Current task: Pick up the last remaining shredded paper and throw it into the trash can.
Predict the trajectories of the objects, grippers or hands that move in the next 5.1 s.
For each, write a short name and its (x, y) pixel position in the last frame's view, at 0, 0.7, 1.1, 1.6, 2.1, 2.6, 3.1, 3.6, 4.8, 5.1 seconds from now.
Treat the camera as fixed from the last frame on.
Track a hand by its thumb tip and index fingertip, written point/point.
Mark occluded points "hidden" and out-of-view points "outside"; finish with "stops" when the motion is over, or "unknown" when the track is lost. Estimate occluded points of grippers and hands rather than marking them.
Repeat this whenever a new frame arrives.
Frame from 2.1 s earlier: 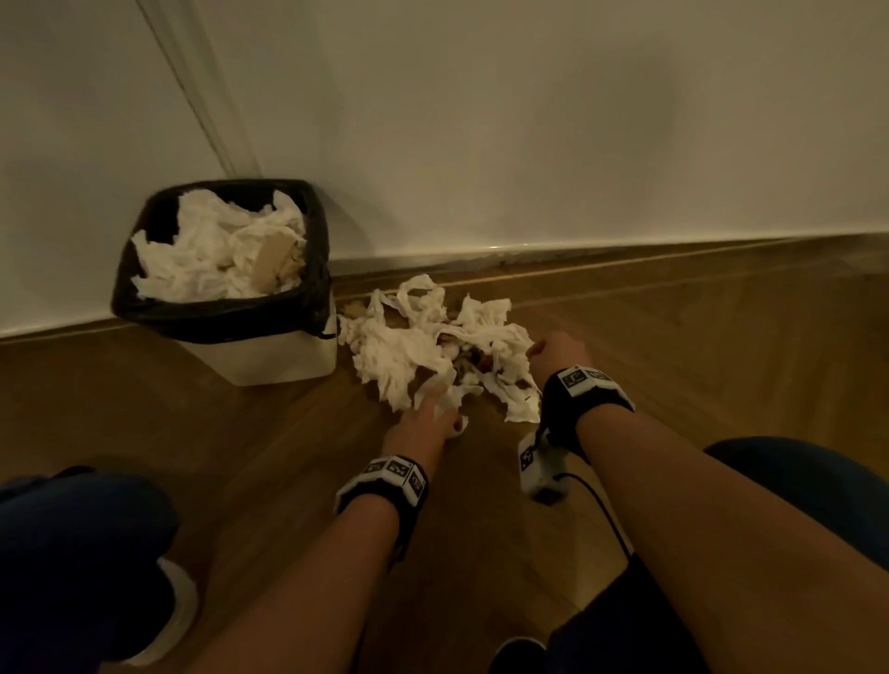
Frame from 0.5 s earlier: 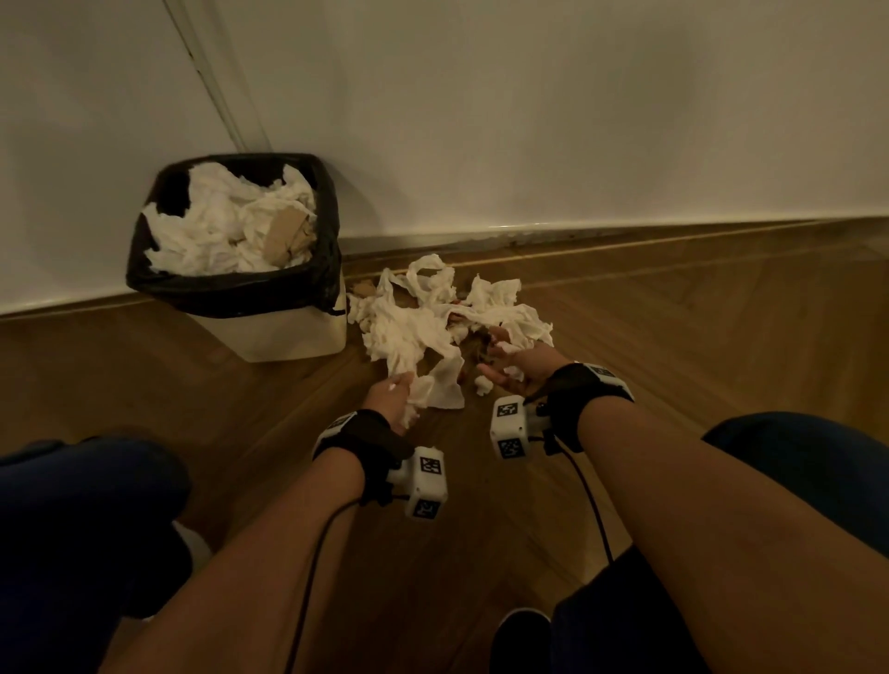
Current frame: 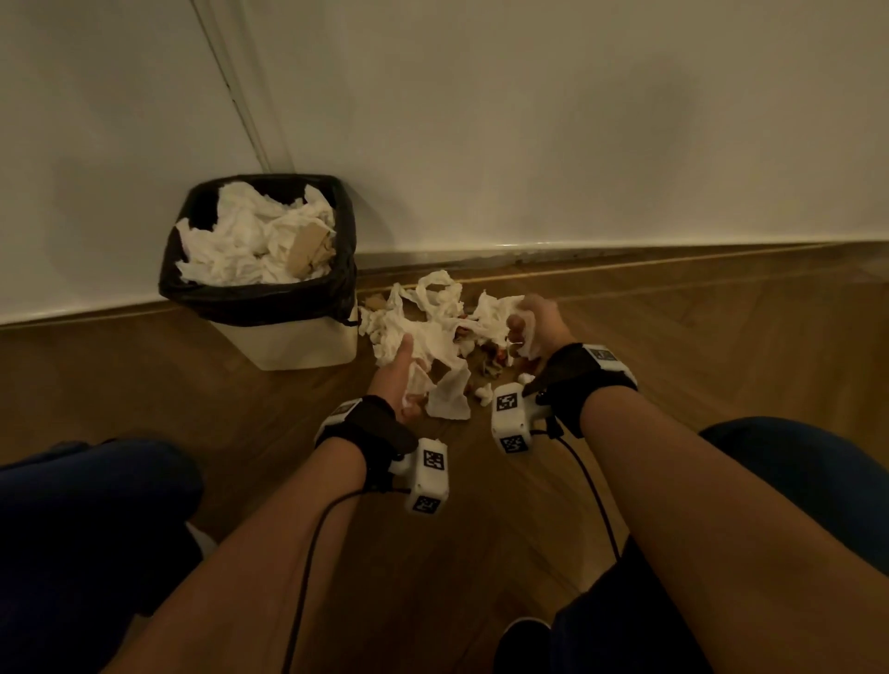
small white tissue wad: (415, 384) (375, 304) (265, 257) hidden hidden hidden hidden hidden hidden hidden
torn white tissue piece: (524, 325) (439, 276) (391, 264) (315, 246) hidden hidden hidden hidden hidden hidden
flat white tissue piece: (450, 393) (450, 393) (450, 393) (450, 393) (450, 393) (450, 393) (450, 393) (450, 393) (451, 366) (455, 408)
left hand: (412, 333)/(434, 363) (380, 312)/(386, 272) (278, 259)/(282, 228) (226, 253)/(248, 216) (246, 264)/(262, 265) (267, 252)/(263, 299) (273, 206)/(288, 195) (454, 335)/(459, 327) (445, 388)/(456, 394) (456, 377)/(452, 384)
right hand: (512, 304)/(500, 318) (437, 258)/(452, 262) (385, 254)/(379, 258) (328, 259)/(328, 242) (267, 274)/(274, 292) (266, 295)/(280, 291) (384, 235)/(354, 250) (509, 308)/(488, 315) (471, 417)/(486, 362) (481, 406)/(480, 371)

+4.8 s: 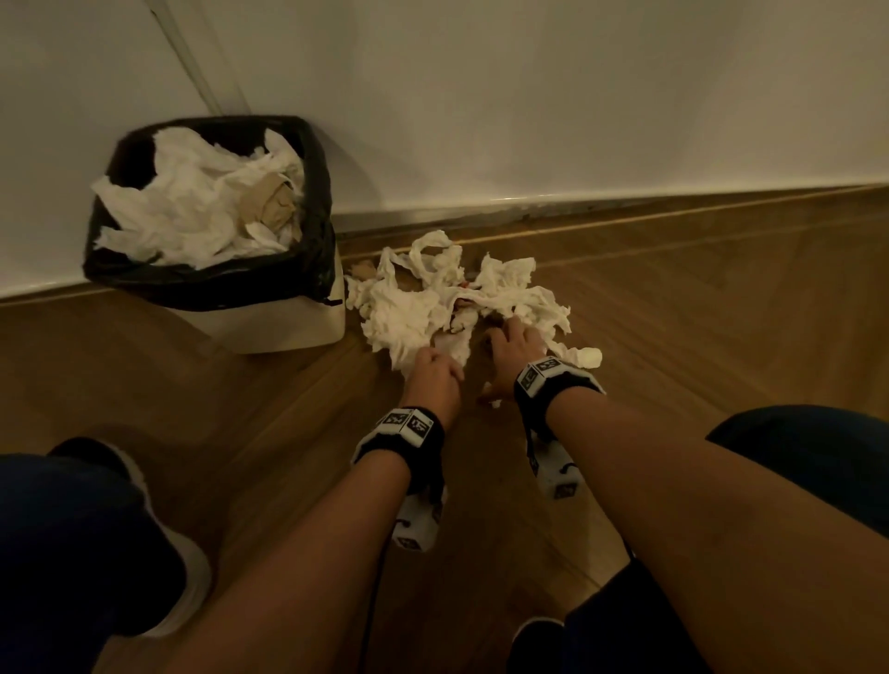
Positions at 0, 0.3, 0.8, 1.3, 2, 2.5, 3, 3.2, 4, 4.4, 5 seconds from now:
flat white tissue piece: (453, 345) (458, 393) (432, 375) (402, 254) (153, 207) hidden hidden hidden hidden hidden hidden
tiny white paper scrap: (496, 400) (487, 379) (481, 384) (450, 227) (131, 194) hidden hidden hidden hidden hidden hidden
large crumpled white tissue: (401, 320) (401, 320) (401, 320) (401, 320) (401, 320) (401, 320) (401, 320) (401, 320) (401, 320) (389, 330) (383, 346)
left hand: (446, 370)/(459, 376) (458, 357)/(454, 365) (420, 356)/(442, 352) (387, 276)/(406, 231) (185, 203)/(156, 188) (220, 250)/(213, 244) (209, 249)/(210, 250) (217, 250)/(192, 195) (441, 332)/(452, 323) (412, 387)/(420, 367) (412, 366)/(405, 376)
right hand: (476, 399)/(491, 336) (486, 386)/(485, 346) (481, 370)/(473, 345) (457, 218)/(456, 193) (236, 202)/(239, 170) (234, 272)/(232, 245) (245, 289)/(213, 233) (250, 281)/(203, 205) (533, 287)/(519, 283) (504, 330)/(492, 328) (497, 340)/(510, 324)

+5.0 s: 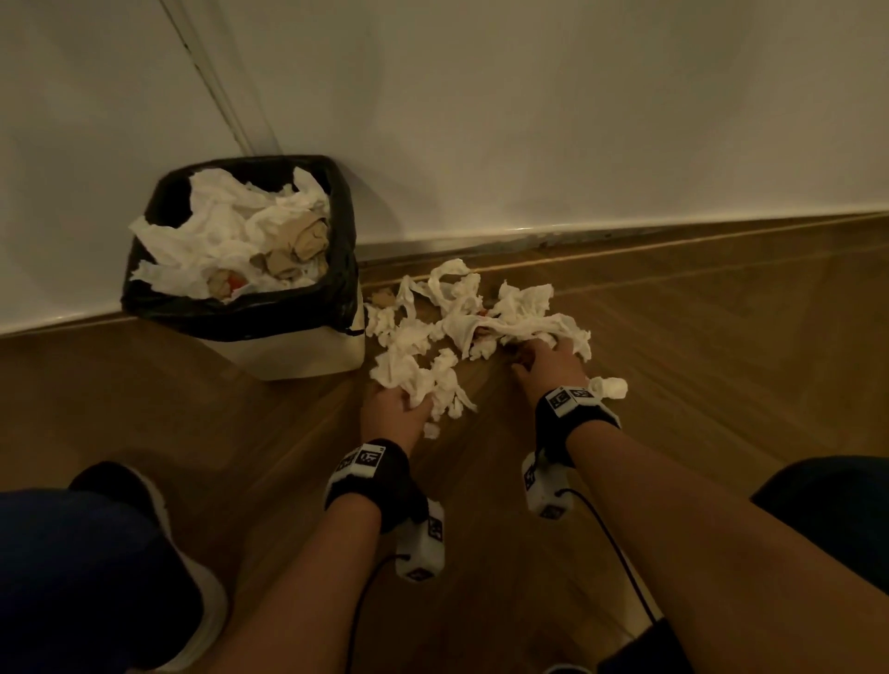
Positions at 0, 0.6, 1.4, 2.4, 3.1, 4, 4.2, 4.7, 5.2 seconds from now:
large crumpled white tissue: (401, 372) (386, 381) (390, 335) (169, 166) (234, 257) (229, 249) hidden hidden hidden
dark brown scrap: (522, 354) (505, 362) (470, 353) (329, 212) hidden hidden hidden hidden hidden
twisted white tissue strip: (449, 385) (449, 385) (449, 385) (449, 385) (449, 385) (449, 385) (449, 385) (449, 385) (440, 361)
left hand: (430, 393)/(422, 404) (401, 405)/(384, 374) (402, 325)/(406, 333) (129, 169)/(153, 154) (216, 278)/(218, 257) (242, 273)/(251, 308) (227, 282)/(238, 299) (444, 268)/(454, 266) (472, 397)/(484, 365)
right hand: (515, 367)/(528, 351) (494, 370)/(483, 359) (465, 357)/(455, 358) (326, 219)/(329, 196) (257, 283)/(251, 277) (257, 319)/(266, 294) (271, 312)/(266, 299) (536, 263)/(521, 262) (560, 368)/(547, 363)

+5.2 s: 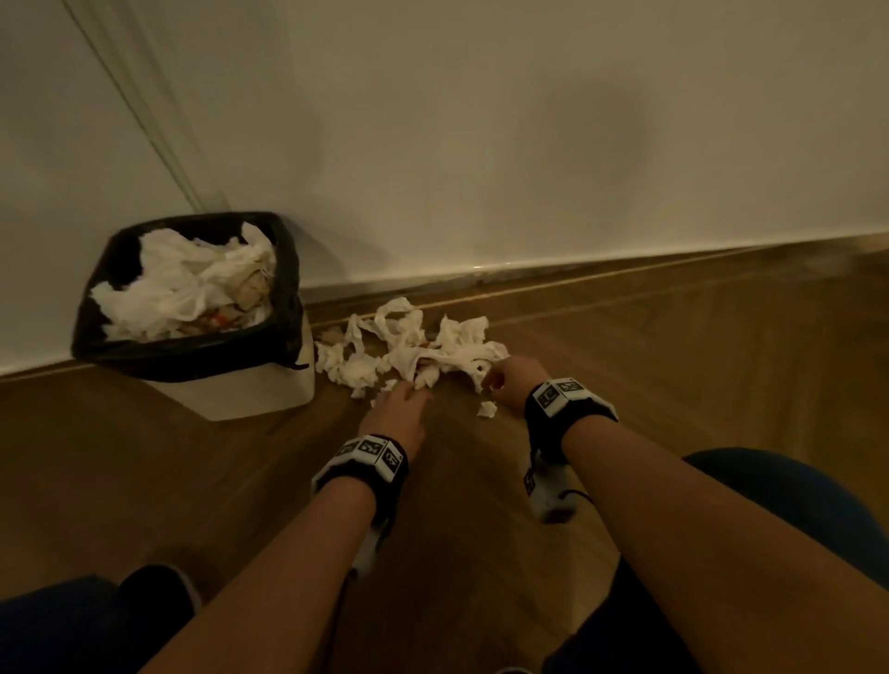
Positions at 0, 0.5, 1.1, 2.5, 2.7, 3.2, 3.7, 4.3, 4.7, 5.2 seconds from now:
twisted white tissue strip: (388, 391) (402, 421) (393, 395) (181, 288) hidden hidden hidden hidden hidden hidden
tiny white paper scrap: (488, 409) hidden hidden (205, 306) hidden hidden hidden hidden hidden hidden
left hand: (418, 421)/(428, 392) (396, 435)/(406, 413) (383, 400)/(390, 385) (161, 298)/(152, 263) (179, 331)/(153, 271) (172, 309)/(169, 295) (193, 301)/(177, 298) (169, 310)/(110, 275) (163, 321)/(74, 289) (127, 328)/(148, 307)
right hand: (494, 389)/(484, 385) (478, 412)/(475, 404) (443, 379)/(433, 380) (215, 316)/(218, 317) (199, 344)/(209, 328) (218, 351)/(202, 309) (204, 344)/(220, 297) (223, 342)/(248, 318) (244, 328)/(251, 302) (217, 337)/(228, 310)

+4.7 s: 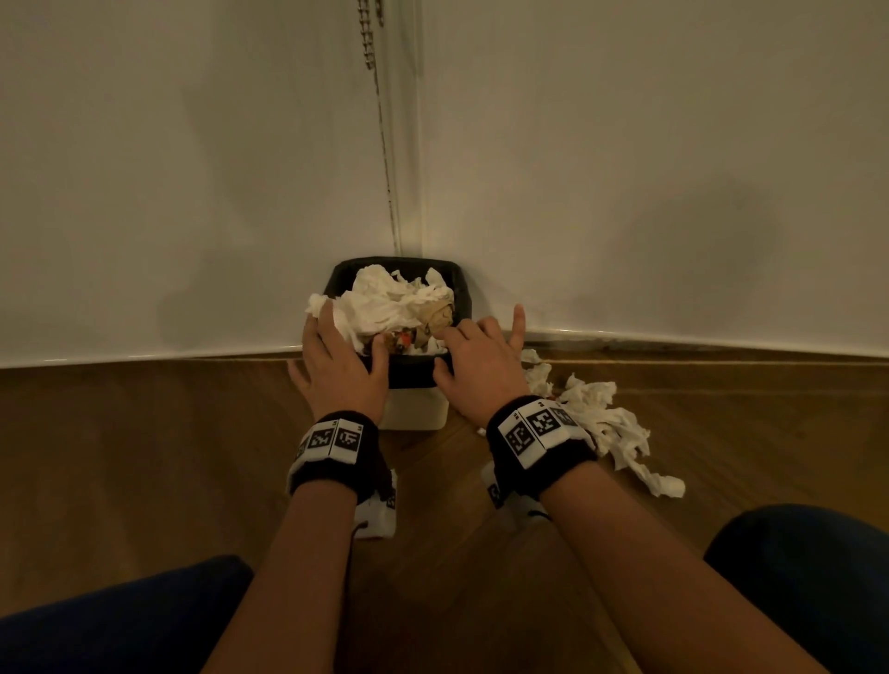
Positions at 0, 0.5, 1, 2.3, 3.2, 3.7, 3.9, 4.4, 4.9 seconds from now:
small crumpled white tissue: (503, 403) (503, 403) (503, 403) (503, 403) (483, 420) (492, 459) (488, 456) (501, 426) (514, 371)
crumpled white tissue clump: (625, 435) (625, 435) (625, 435) (625, 435) (625, 435) (625, 439) (622, 443) (594, 410) (570, 426)
left hand: (378, 338)/(327, 304) (344, 338)/(358, 324) (373, 339)/(363, 327) (547, 423)/(552, 405) (486, 452)/(492, 431) (489, 470)/(482, 447) (483, 463)/(477, 446) (486, 446)/(499, 425) (502, 385)/(516, 367)
right hand: (436, 355)/(440, 334) (415, 358)/(421, 337) (413, 372)/(412, 347) (638, 429)/(653, 414) (564, 482)/(572, 441) (577, 461)/(576, 449) (577, 469)/(576, 461) (611, 425)/(602, 401) (585, 413)/(584, 402)

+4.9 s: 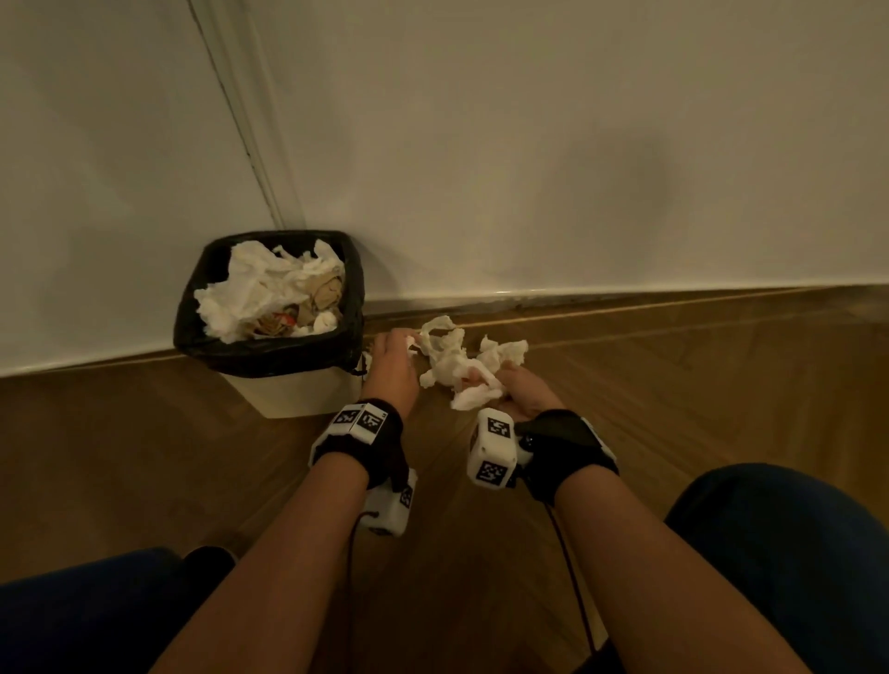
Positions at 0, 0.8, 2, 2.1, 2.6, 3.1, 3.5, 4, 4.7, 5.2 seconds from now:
small crumpled white tissue: (411, 342) (252, 239) hidden hidden hidden hidden hidden hidden hidden hidden
crumpled white tissue clump: (476, 389) (360, 299) hidden hidden hidden hidden hidden hidden hidden hidden
long white tissue strip: hidden hidden (533, 437) (533, 437) (533, 437) (533, 437) (531, 445) (494, 472) (473, 468) (470, 465)
left hand: (403, 357)/(416, 337) (242, 281)/(251, 228) (279, 265)/(290, 258) (270, 245)/(290, 237) (389, 220)/(409, 203) (524, 407)/(534, 397) (523, 471)/(531, 444) (483, 470)/(475, 447) (471, 479)/(471, 445) (488, 464)/(470, 448)
right hand: (488, 374)/(489, 364) (388, 300)/(393, 265) (303, 288)/(309, 277) (309, 265)/(305, 257) (481, 262)/(464, 260) (570, 380)/(565, 366) (539, 434)/(525, 386) (552, 435)/(541, 405) (539, 420)/(542, 411) (514, 443)/(519, 392)

